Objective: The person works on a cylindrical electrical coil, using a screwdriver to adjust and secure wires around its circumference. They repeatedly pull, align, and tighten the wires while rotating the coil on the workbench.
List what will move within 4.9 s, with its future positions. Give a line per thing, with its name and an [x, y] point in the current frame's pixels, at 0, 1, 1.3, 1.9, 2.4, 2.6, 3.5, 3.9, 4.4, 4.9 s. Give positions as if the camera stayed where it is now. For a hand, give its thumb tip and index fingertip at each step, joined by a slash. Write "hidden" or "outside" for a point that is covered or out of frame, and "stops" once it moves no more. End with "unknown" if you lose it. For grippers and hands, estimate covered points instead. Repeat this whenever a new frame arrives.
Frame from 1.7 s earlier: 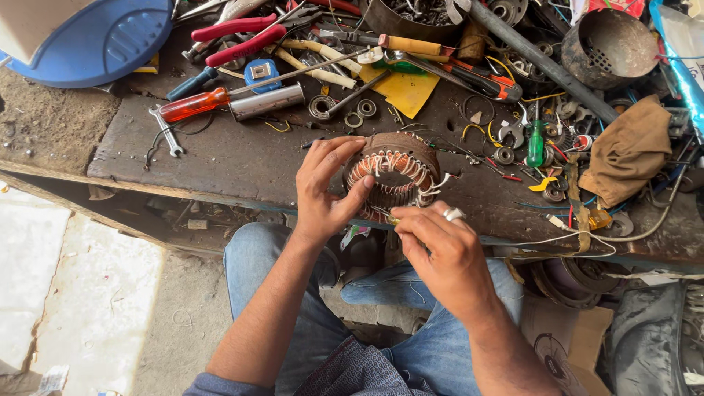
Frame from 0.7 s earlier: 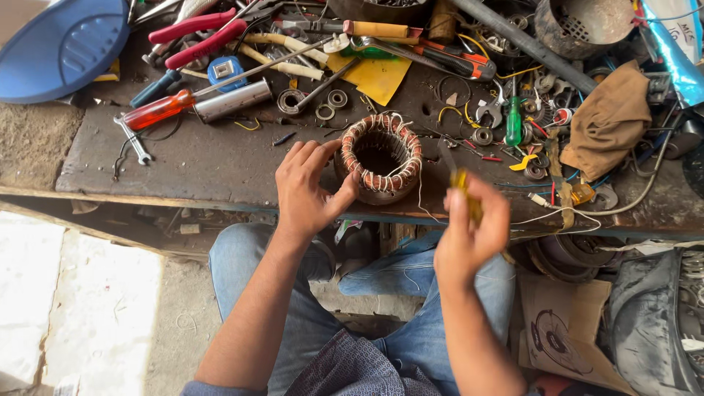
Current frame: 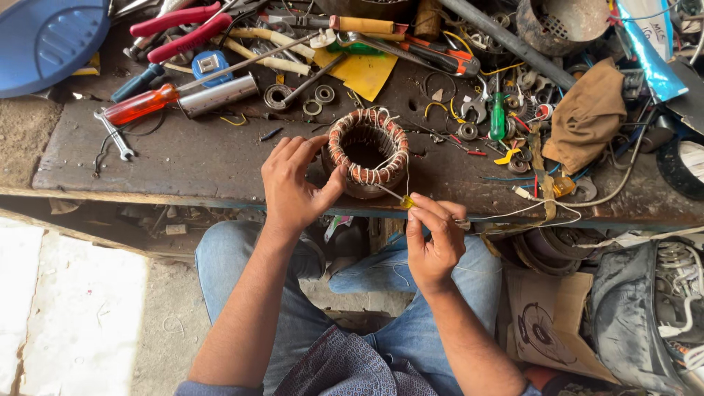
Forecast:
small yellow-handled screwdriver: [407, 202] [410, 197] [418, 190] [421, 186] [402, 196] [403, 198] [388, 197] [401, 193] [406, 192] [409, 192]
left hand: [342, 167]/[327, 139] [341, 167]/[326, 140] [300, 231]/[279, 199] [281, 380]/[275, 381] [297, 345]/[291, 360] [295, 333]/[302, 337] [320, 339]/[324, 334] [292, 357]/[299, 355] outside/[248, 392] outside
right hand: [410, 209]/[416, 207] [408, 200]/[414, 188] [414, 191]/[422, 178] [413, 189]/[423, 175] [401, 198]/[406, 184] [400, 203]/[406, 190] [388, 203]/[392, 189] [395, 202]/[397, 185] [400, 197]/[403, 182] [402, 196]/[407, 181]

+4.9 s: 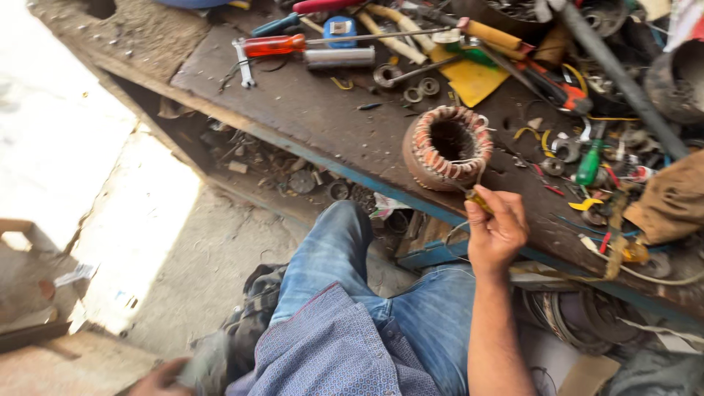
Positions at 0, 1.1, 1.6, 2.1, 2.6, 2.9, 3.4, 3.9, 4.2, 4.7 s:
small yellow-handled screwdriver: [476, 199] [480, 200] [474, 203] [468, 203] [439, 293] [514, 335] outside [593, 198] [468, 216] [491, 217]
pale green smartphone: [207, 363] [38, 357] [220, 374] [304, 327] [388, 280] [472, 321] outside outside stops
left hand: [209, 355]/[213, 325] [24, 315]/[73, 313] [234, 370]/[221, 371] [251, 365]/[229, 347] [390, 314]/[373, 273] [435, 361]/[456, 309] [421, 187]/[410, 113] [441, 195]/[436, 122] [429, 200]/[434, 142] [426, 200]/[431, 135]
right hand: [467, 201]/[479, 188] [468, 198]/[481, 189] [463, 202]/[477, 190] [459, 201]/[471, 189] [409, 301]/[425, 284] [459, 329]/[469, 301] outside [600, 204]/[604, 218] [450, 209]/[468, 221] [469, 210]/[476, 221]

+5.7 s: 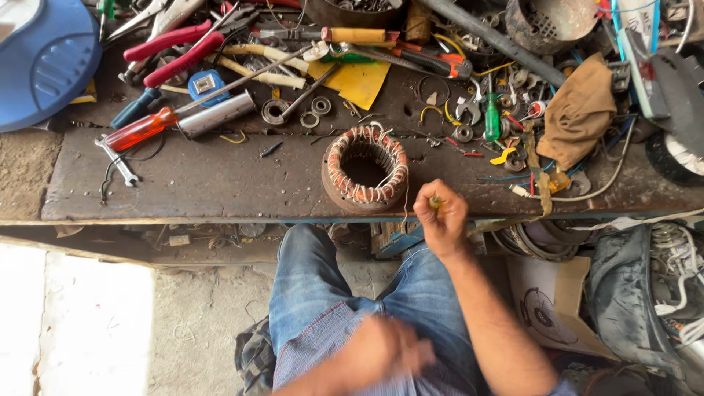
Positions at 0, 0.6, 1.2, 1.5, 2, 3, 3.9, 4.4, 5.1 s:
copper-wound stator coil: [365, 168] [369, 170] [361, 170] [358, 174] [357, 175] [368, 189] [353, 162] stops
small yellow-handled screwdriver: [435, 202] [426, 204] [424, 209] [418, 215] [421, 232] [423, 249] [418, 200] [419, 195] [408, 194]
left hand: [431, 352]/[410, 345] [372, 221]/[345, 148] [364, 216]/[338, 184] [358, 218]/[332, 190] [369, 220]/[330, 189] [370, 226]/[341, 207] [365, 204]/[326, 156] stops
right hand: [419, 201]/[425, 207] [417, 208]/[421, 207] [411, 207]/[417, 208] [406, 210]/[414, 211] [404, 225]/[421, 219] [405, 248]/[399, 235] [402, 202]/[398, 188] [395, 192]/[399, 187] [387, 190]/[392, 190]

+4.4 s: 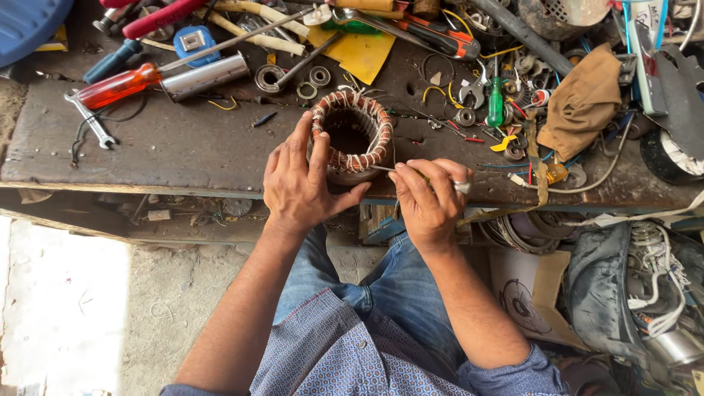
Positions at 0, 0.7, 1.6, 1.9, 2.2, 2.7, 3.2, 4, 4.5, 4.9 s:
small yellow-handled screwdriver: [416, 176] [405, 175] [404, 174] [399, 177] [403, 179] [407, 178] [431, 171] [447, 164] [448, 165] [455, 166]
white binding string: [396, 205] [396, 205] [396, 205] [396, 205] [396, 205] [396, 205] [396, 205] [336, 181] [344, 206] [238, 215]
left hand: [364, 183]/[322, 129] [364, 181]/[323, 126] [368, 182]/[320, 118] [369, 182]/[320, 117] [369, 184]/[321, 119] [367, 185]/[322, 119] [371, 187]/[322, 118] [345, 172]/[341, 178] [319, 266]/[316, 211] [14, 295]/outside
right hand: [391, 172]/[397, 166] [382, 169]/[389, 169] [370, 160]/[387, 179] [371, 162]/[388, 180] [375, 162]/[391, 180] [377, 161]/[394, 179] [416, 152]/[419, 173] [436, 135]/[443, 158] [435, 136]/[443, 158] [445, 139]/[447, 161]

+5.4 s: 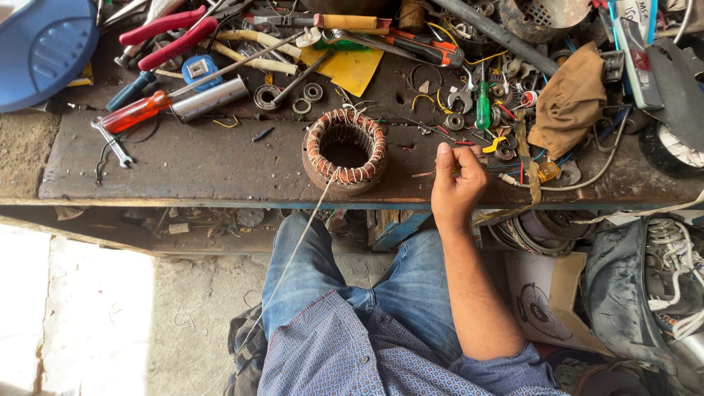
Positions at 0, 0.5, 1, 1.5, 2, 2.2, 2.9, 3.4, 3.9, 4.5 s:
small yellow-handled screwdriver: [453, 171] [452, 171] [446, 169] [436, 176] [446, 171] [443, 169] [451, 159] [422, 192] [379, 202] [381, 199]
white binding string: [295, 251] [310, 219] [339, 192] [354, 110] [284, 174] stops
left hand: [128, 368]/[116, 372] [291, 266]/[277, 241] [343, 220]/[345, 211] [368, 118]/[351, 94] [339, 183]/[333, 183] [341, 182]/[335, 181] [256, 131]/[246, 146] [254, 132]/[246, 152] stops
right hand: [442, 146]/[445, 166] [441, 145]/[445, 163] [432, 146]/[440, 167] [426, 151]/[433, 169] [428, 157]/[442, 158] [427, 163]/[443, 150] [439, 152]/[448, 149] [403, 187]/[415, 172] [376, 205]/[377, 189] [371, 201]/[374, 184]

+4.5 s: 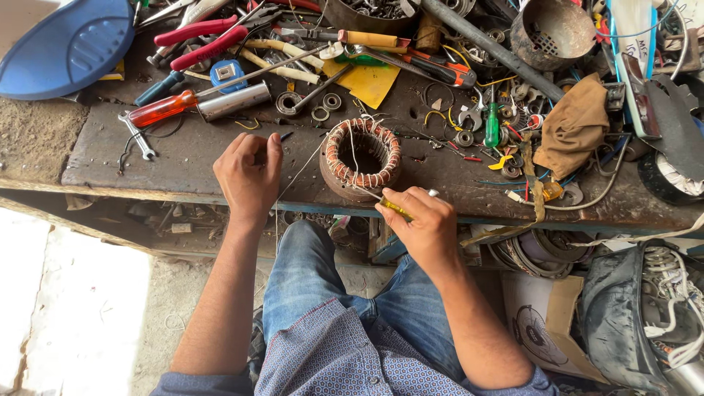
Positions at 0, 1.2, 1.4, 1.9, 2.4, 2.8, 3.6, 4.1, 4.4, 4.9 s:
copper-wound stator coil: [361, 158] [361, 158] [364, 159] [359, 157] [353, 175] [353, 181] [364, 177] [359, 158] stops
small yellow-handled screwdriver: [392, 206] [444, 176] [445, 180] [437, 174] [441, 176] [443, 177] [443, 175] [437, 177] [431, 178] [396, 208]
white binding string: [299, 173] [318, 141] [350, 140] [345, 141] [332, 176] [327, 176] [344, 173] [348, 143] stops
left hand: [276, 134]/[266, 154] [324, 140]/[306, 145] [342, 149]/[320, 149] [333, 146]/[316, 146] [321, 186]/[302, 163] [324, 196]/[305, 168] [336, 189]/[317, 165] [335, 146]/[312, 145] [321, 143]/[310, 149] [352, 210]/[331, 134]
right hand: [381, 207]/[386, 191] [432, 168]/[442, 166] [433, 168]/[447, 162] [424, 163]/[438, 160] [429, 167]/[438, 162] [431, 168]/[439, 165] [430, 165]/[440, 162] [424, 166]/[434, 163] [417, 170]/[426, 162] [388, 207]/[399, 193]

